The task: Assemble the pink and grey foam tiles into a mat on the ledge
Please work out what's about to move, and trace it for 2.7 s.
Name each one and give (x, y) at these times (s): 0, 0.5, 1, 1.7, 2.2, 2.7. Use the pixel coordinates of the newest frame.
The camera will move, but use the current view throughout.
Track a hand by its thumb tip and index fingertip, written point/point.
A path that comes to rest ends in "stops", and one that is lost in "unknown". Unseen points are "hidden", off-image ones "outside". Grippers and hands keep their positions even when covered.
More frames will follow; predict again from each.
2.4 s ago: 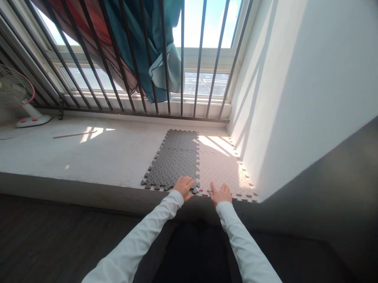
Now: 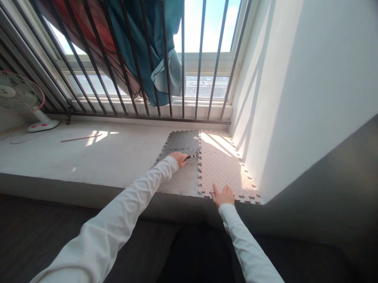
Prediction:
grey foam tile: (168, 157) (176, 165) (179, 165) (182, 166) (181, 164) (179, 165)
left hand: (186, 162)/(187, 158) (192, 184)/(195, 177) (192, 152)/(191, 150) stops
right hand: (213, 194)/(214, 184) (208, 175)/(208, 177) (194, 180)/(201, 177) (193, 180)/(200, 178) (193, 177)/(200, 176) (187, 183)/(197, 179)

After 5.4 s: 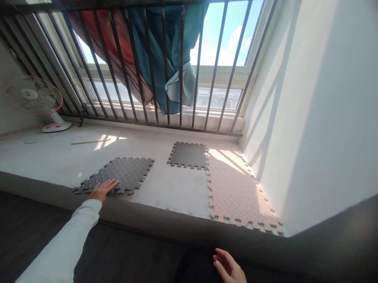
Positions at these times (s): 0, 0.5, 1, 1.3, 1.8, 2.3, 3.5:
pink foam tile: (236, 194) (236, 194) (237, 195) (238, 195) (237, 197) (248, 221) (250, 224)
grey foam tile: (189, 155) (189, 155) (189, 155) (189, 155) (186, 156) (185, 165) (186, 166)
pink foam tile: (226, 160) (226, 160) (226, 160) (226, 160) (227, 161) (230, 169) (229, 169)
left hand: (100, 193)/(117, 182) (122, 193)/(133, 187) (218, 211)/(215, 200) unknown
right hand: (215, 261)/(213, 252) (224, 221)/(223, 210) (221, 220)/(222, 215) (221, 216)/(219, 209) (236, 218)/(229, 207) (255, 252)/(240, 237) (269, 265)/(251, 245)

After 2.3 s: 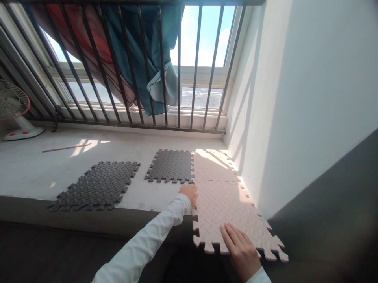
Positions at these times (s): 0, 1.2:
left hand: (197, 197)/(198, 192) (195, 183)/(197, 180)
right hand: (232, 239)/(220, 227) (244, 250)/(227, 234)

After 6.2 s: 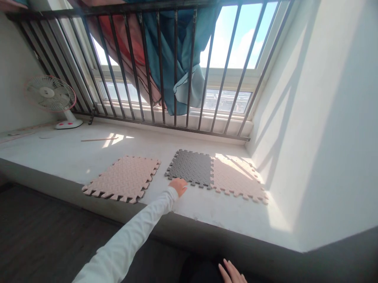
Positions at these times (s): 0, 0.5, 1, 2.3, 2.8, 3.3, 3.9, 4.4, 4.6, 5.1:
grey foam tile: (191, 167) (195, 167) (195, 184) (188, 203) (188, 205) (188, 201) (181, 161) (134, 148) (116, 155) (124, 180)
pink foam tile: (236, 176) (237, 176) (246, 200) (248, 212) stops
left hand: (186, 188)/(187, 186) (202, 184)/(203, 184) (201, 209)/(201, 207) (209, 226)/(208, 224) (208, 215)/(205, 215) (206, 195)/(201, 195) (182, 151)/(177, 149) (118, 130)/(116, 127) (129, 162)/(131, 156) (137, 197)/(141, 190)

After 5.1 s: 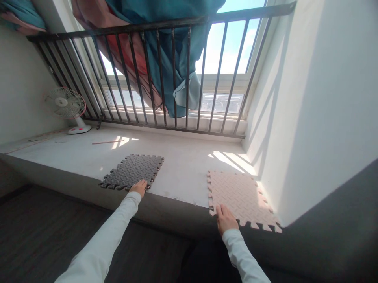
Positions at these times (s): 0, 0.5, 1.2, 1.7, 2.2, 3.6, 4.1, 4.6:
pink foam tile: (237, 197) (237, 196) (236, 196) (237, 188) (172, 141) (137, 168) stops
left hand: (145, 188)/(148, 183) (200, 219)/(205, 205) (233, 218)/(233, 214) (228, 197)/(228, 196) (151, 154)/(156, 149) (146, 186)/(154, 182) (144, 191)/(149, 180) (145, 191)/(150, 181)
right hand: (221, 218)/(216, 206) (226, 227)/(223, 207) (224, 259)/(225, 246) (228, 247)/(227, 235) (215, 221)/(216, 209) (195, 231)/(193, 221) (201, 239)/(197, 228) (187, 256)/(182, 245)

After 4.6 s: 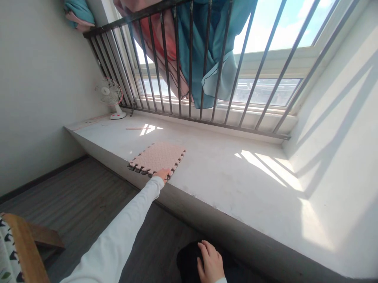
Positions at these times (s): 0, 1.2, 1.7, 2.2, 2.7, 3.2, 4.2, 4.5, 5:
pink foam tile: (159, 158) (158, 159) (157, 159) (165, 169) (195, 183) (258, 201) (272, 205) stops
left hand: (165, 181)/(171, 172) (154, 174)/(163, 170) (155, 173)/(162, 170) (169, 186)/(176, 181) (182, 201)/(191, 195) (219, 206)/(226, 200) (234, 214)/(243, 206) stops
right hand: (201, 258)/(197, 244) (190, 238)/(185, 228) (191, 250)/(186, 242) (187, 205)/(186, 204) (215, 205)/(218, 207) unknown

